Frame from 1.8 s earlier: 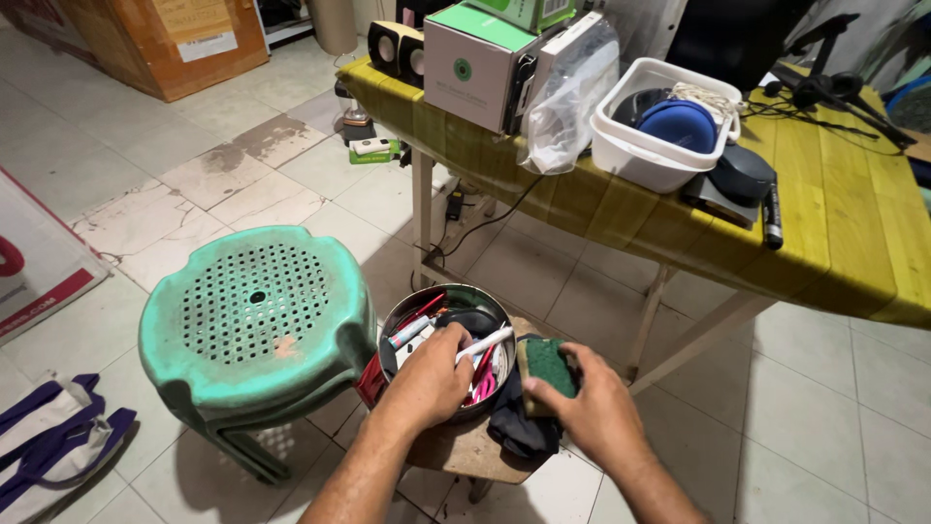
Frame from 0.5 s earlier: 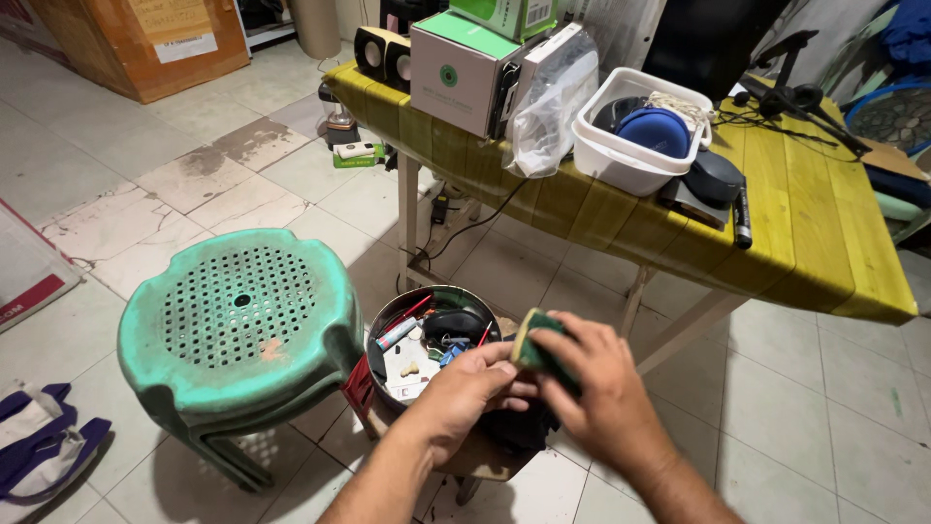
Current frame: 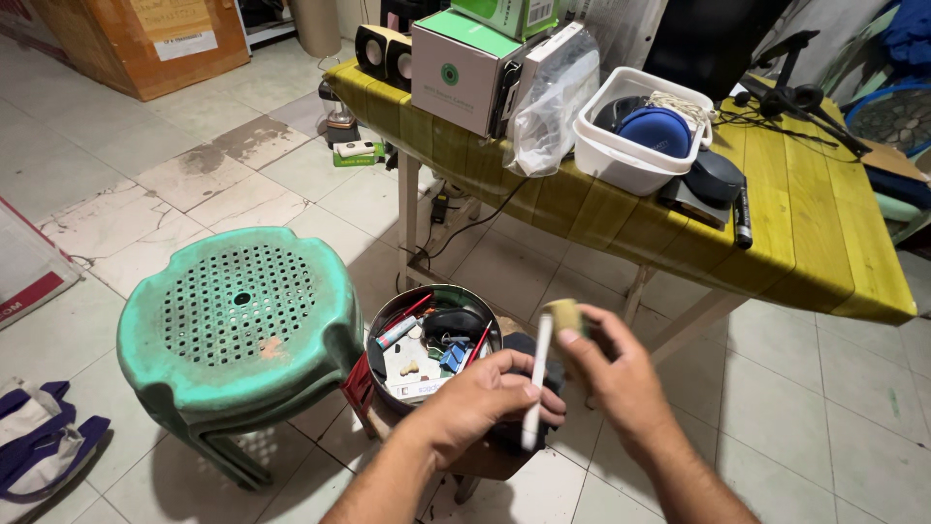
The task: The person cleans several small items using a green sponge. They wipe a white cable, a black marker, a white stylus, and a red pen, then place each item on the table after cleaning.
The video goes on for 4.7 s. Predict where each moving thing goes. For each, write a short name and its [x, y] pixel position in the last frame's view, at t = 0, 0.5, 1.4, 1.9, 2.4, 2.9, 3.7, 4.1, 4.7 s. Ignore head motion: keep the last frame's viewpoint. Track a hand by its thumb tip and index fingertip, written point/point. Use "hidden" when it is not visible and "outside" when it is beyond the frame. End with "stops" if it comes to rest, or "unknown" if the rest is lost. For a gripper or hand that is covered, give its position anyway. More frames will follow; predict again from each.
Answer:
green and yellow sponge: [567, 323] [570, 352] [575, 349] [563, 335] [569, 319] [576, 343] [511, 391] [572, 326] [552, 314]
white stylus: [537, 380] [532, 375] [524, 361] [521, 378] [522, 363] [525, 343] [507, 315] [521, 333] [519, 345]
left hand: [535, 389]/[546, 376] [535, 383]/[542, 374] [527, 368]/[540, 355] [529, 362]/[543, 343] [521, 357]/[537, 342] [513, 353]/[529, 337] [505, 335]/[522, 336] [506, 355]/[518, 338] [519, 350]/[530, 341]
right hand: [567, 337]/[567, 315] [566, 366]/[572, 310] [570, 369]/[576, 307] [561, 371]/[546, 326] [568, 351]/[554, 308] [594, 333]/[586, 308] [523, 380]/[514, 360] [582, 334]/[592, 298] [558, 340]/[538, 303]

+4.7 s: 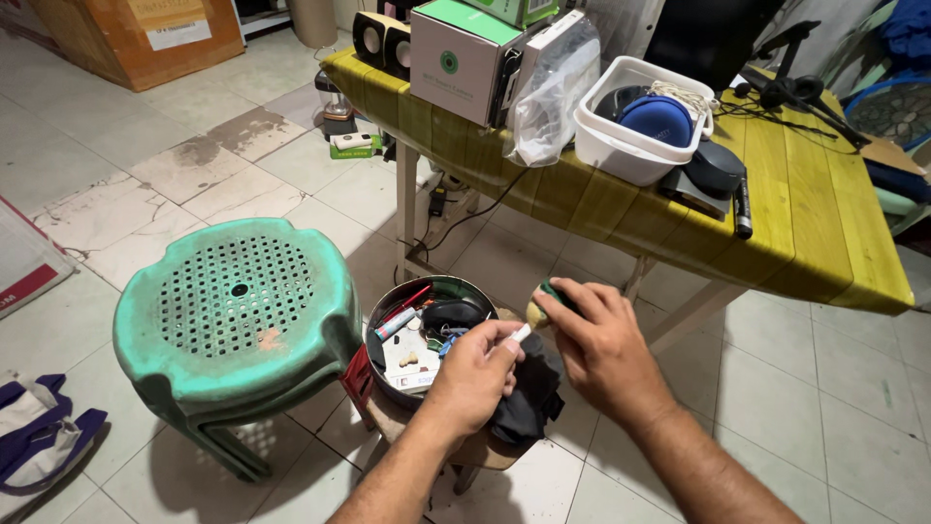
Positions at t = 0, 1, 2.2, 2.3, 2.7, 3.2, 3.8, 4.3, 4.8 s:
green and yellow sponge: [551, 304] [541, 306] [564, 302] [559, 305] [574, 302] [544, 313] [538, 313] [551, 305] [557, 329]
white stylus: [518, 336] [501, 324] [520, 340] [516, 341] [524, 336] [508, 332] [500, 333] [505, 330] [533, 327]
left hand: [518, 341]/[529, 332] [489, 330]/[501, 319] [511, 338]/[528, 351] [504, 340]/[525, 350] [507, 338]/[525, 350] [501, 334]/[517, 347] [490, 323]/[507, 336] [491, 328]/[516, 338] [507, 338]/[527, 358]
right hand: [558, 330]/[538, 293] [548, 337]/[529, 304] [565, 334]/[554, 294] [564, 342]/[547, 299] [572, 334]/[567, 288] [547, 355]/[535, 303] [537, 352]/[523, 304] [553, 339]/[542, 296] [590, 305]/[555, 310]

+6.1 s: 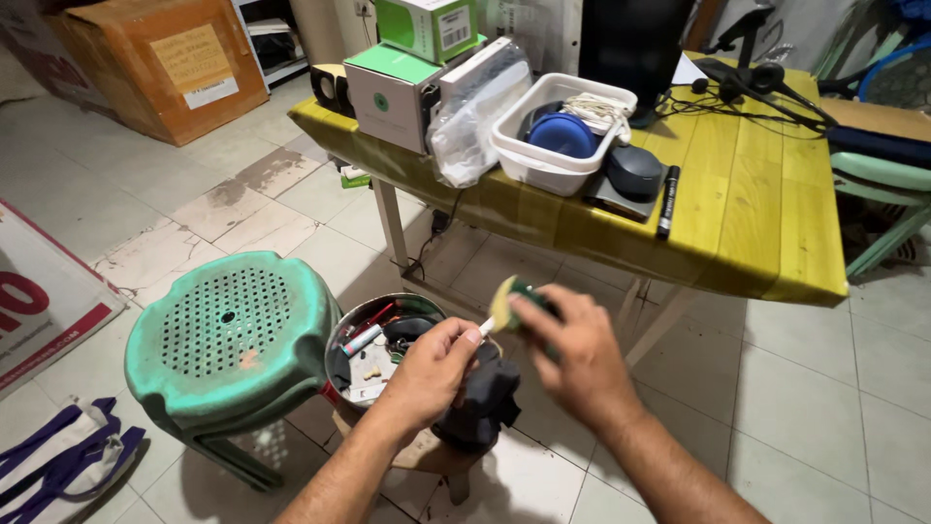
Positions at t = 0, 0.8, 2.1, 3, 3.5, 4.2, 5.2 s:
green and yellow sponge: [521, 309] [587, 338] [613, 355] [550, 346] [550, 345] [542, 352] [580, 353]
white stylus: [486, 327] [572, 290] [686, 197] [677, 212] stops
red pen with heart-shaped end: [431, 346] [431, 346] [431, 346] [431, 346] [415, 328] hidden [532, 354]
left hand: [475, 334]/[482, 350] [578, 330]/[562, 324] [706, 214]/[676, 184] [409, 373]/[401, 370] [412, 344]/[404, 342] [507, 373]/[522, 370] [514, 370]/[525, 370]
right hand: [532, 342]/[513, 299] [597, 339]/[585, 311] [625, 327]/[606, 317] [568, 333]/[548, 329] [567, 332]/[549, 330] [549, 391]/[533, 344] [596, 344]/[586, 324]

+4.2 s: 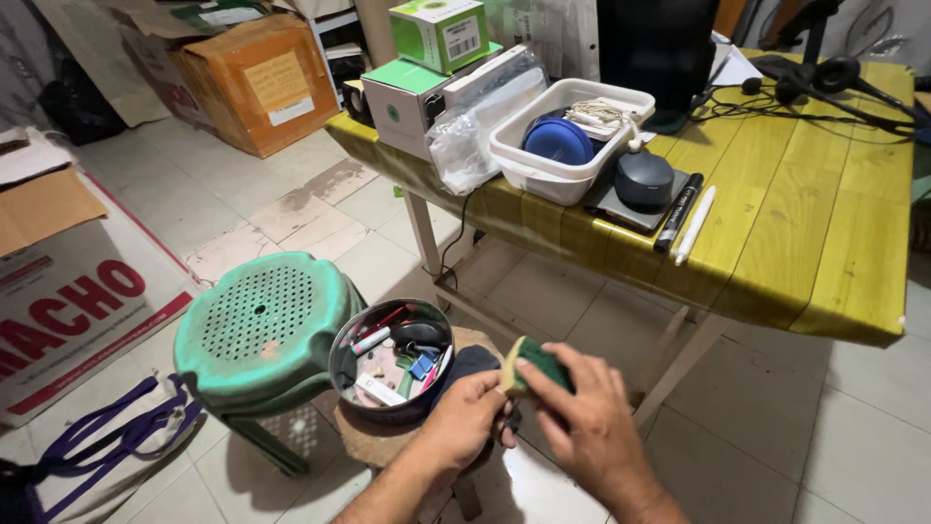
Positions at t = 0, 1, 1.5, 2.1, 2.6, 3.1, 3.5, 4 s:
green and yellow sponge: [535, 370] [590, 377] [577, 383] [568, 387] [588, 377] [594, 376] [591, 372] [596, 368]
left hand: [510, 389]/[529, 388] [517, 388]/[532, 389] [523, 389]/[536, 408] [533, 384]/[544, 376] [544, 391]/[553, 385] [524, 381]/[541, 373] [537, 384]/[552, 381] [537, 387]/[540, 378]
right hand: [541, 411]/[525, 361] [606, 369]/[602, 348] [565, 402]/[584, 342] [565, 423]/[573, 359] [578, 407]/[592, 352] [584, 403]/[598, 349] [589, 399]/[598, 351] [593, 398]/[607, 352]

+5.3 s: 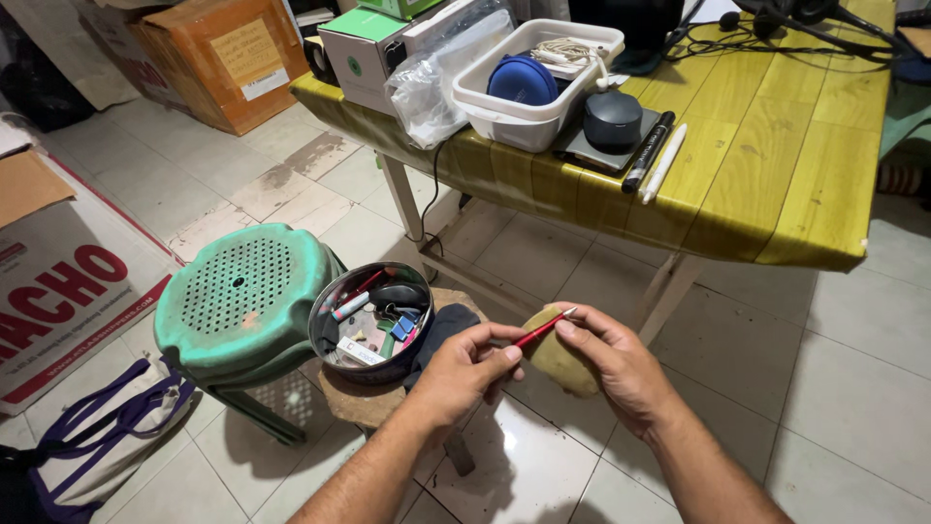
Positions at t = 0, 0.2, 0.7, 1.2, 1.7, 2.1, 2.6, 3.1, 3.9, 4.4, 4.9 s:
red pen with heart-shaped end: [537, 333] [537, 335] [538, 334] [541, 332] [545, 322] [545, 324] [545, 324] [545, 324] [545, 327] [549, 322] [549, 319]
left hand: [517, 351]/[526, 339] [519, 352]/[521, 355] [524, 356]/[526, 357] [527, 366]/[513, 335] [499, 359]/[495, 351] [497, 351]/[497, 357] [502, 360]/[494, 348] [498, 362]/[491, 347] [514, 358]/[509, 344] [512, 340]/[512, 335] [509, 356]/[490, 320]
right hand: [567, 322]/[545, 316] [564, 322]/[545, 317] [564, 318]/[550, 318] [572, 313]/[557, 317] [584, 305]/[568, 308] [582, 307]/[570, 308] [583, 308]/[569, 308] [582, 308]/[567, 309] [576, 310]/[561, 312] [556, 329]/[539, 320] [575, 308]/[555, 310]

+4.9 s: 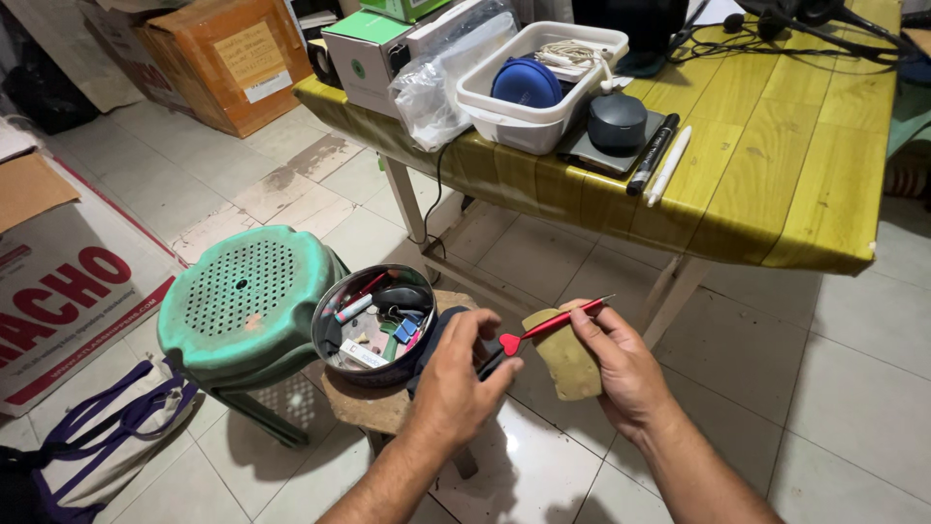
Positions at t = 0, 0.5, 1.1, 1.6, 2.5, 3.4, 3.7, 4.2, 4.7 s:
green and yellow sponge: [564, 355] [566, 355] [565, 355] [560, 365] [534, 338] [563, 303] [571, 298] [559, 342] [578, 335]
red pen with heart-shaped end: [556, 322] [558, 322] [556, 323] [547, 326] [517, 328] [517, 332] [517, 327] [543, 328] [546, 340]
left hand: [516, 359]/[497, 322] [512, 361]/[501, 335] [507, 340]/[503, 334] [524, 349]/[524, 335] [508, 349]/[521, 350] [502, 345]/[516, 353] [500, 345]/[513, 349] [521, 349]/[534, 364] [519, 361]/[531, 378]
right hand: [582, 310]/[562, 313] [584, 313]/[564, 313] [582, 312]/[562, 314] [571, 318]/[547, 323] [539, 379]/[516, 338] [565, 341]/[549, 306] [581, 339]/[569, 301] [587, 321]/[557, 312] [609, 309]/[578, 308]

